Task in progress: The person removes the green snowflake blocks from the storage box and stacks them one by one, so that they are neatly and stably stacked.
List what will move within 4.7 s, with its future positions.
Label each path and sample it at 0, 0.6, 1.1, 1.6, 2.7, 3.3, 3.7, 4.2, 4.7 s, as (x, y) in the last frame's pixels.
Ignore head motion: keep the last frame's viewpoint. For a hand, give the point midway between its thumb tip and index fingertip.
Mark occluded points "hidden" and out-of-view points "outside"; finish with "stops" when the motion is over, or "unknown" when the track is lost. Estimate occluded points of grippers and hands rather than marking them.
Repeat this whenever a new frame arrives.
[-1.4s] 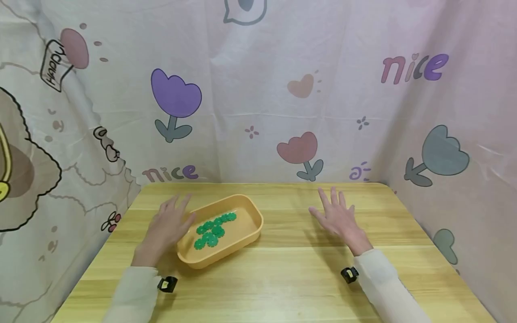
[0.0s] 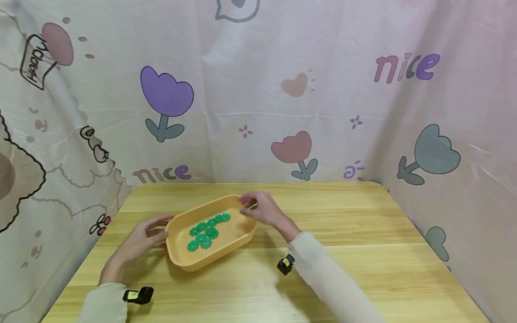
green snowflake block: (210, 231) (210, 231) (210, 230) (209, 231) (214, 225) (237, 215) (256, 212) (278, 215) (292, 221)
right hand: (234, 208) (212, 222) (201, 231) (202, 233) (207, 227) (230, 219) (251, 216) (273, 219) (287, 226)

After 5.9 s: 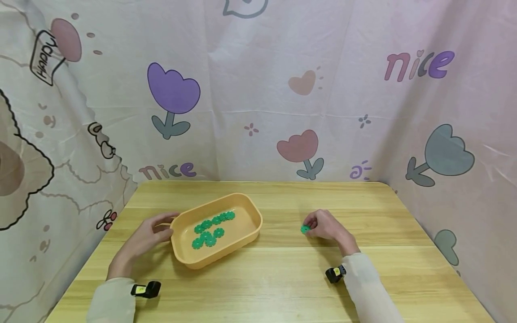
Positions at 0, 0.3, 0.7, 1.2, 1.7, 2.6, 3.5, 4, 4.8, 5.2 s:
green snowflake block: (219, 232) (219, 232) (219, 232) (219, 232) (219, 232) (219, 232) (218, 232) (219, 232) (224, 224) (235, 217)
right hand: (301, 233) (301, 233) (301, 232) (287, 220) (255, 213) (216, 227) (209, 235) (212, 234) (218, 227) (229, 221)

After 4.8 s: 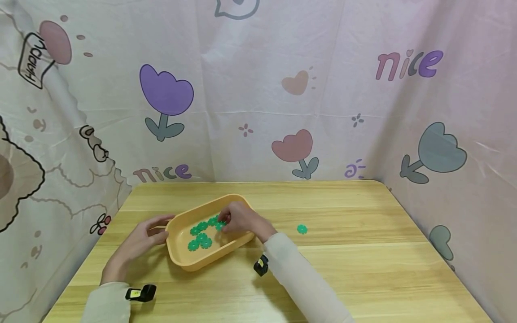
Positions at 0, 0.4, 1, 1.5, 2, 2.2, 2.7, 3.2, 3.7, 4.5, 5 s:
green snowflake block: (220, 225) (231, 218) (258, 216) (277, 216) (294, 218) (298, 221) (301, 226) stops
right hand: (214, 229) (224, 222) (253, 220) (273, 219) (290, 222) (293, 225) (297, 230) stops

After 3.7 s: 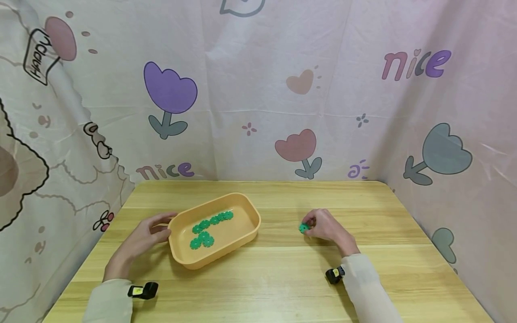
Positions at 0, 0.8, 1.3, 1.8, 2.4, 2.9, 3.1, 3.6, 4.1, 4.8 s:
right hand: (299, 231) (299, 231) (299, 231) (299, 226) (272, 213) (241, 217) (232, 221) (215, 231) (202, 241) (201, 245)

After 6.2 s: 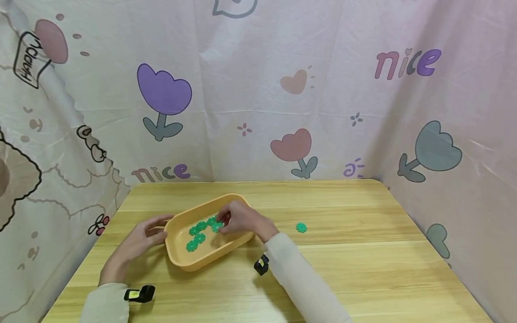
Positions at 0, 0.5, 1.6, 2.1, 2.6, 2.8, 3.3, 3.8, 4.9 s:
green snowflake block: (217, 227) (229, 221) (279, 217) (295, 219) (301, 222) (301, 224) stops
right hand: (212, 230) (224, 224) (276, 220) (292, 223) (299, 227) stops

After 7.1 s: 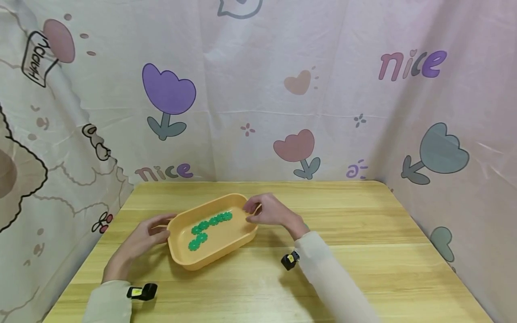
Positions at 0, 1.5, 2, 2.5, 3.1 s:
right hand: (239, 218) (187, 248) (187, 250) (184, 254) (184, 255)

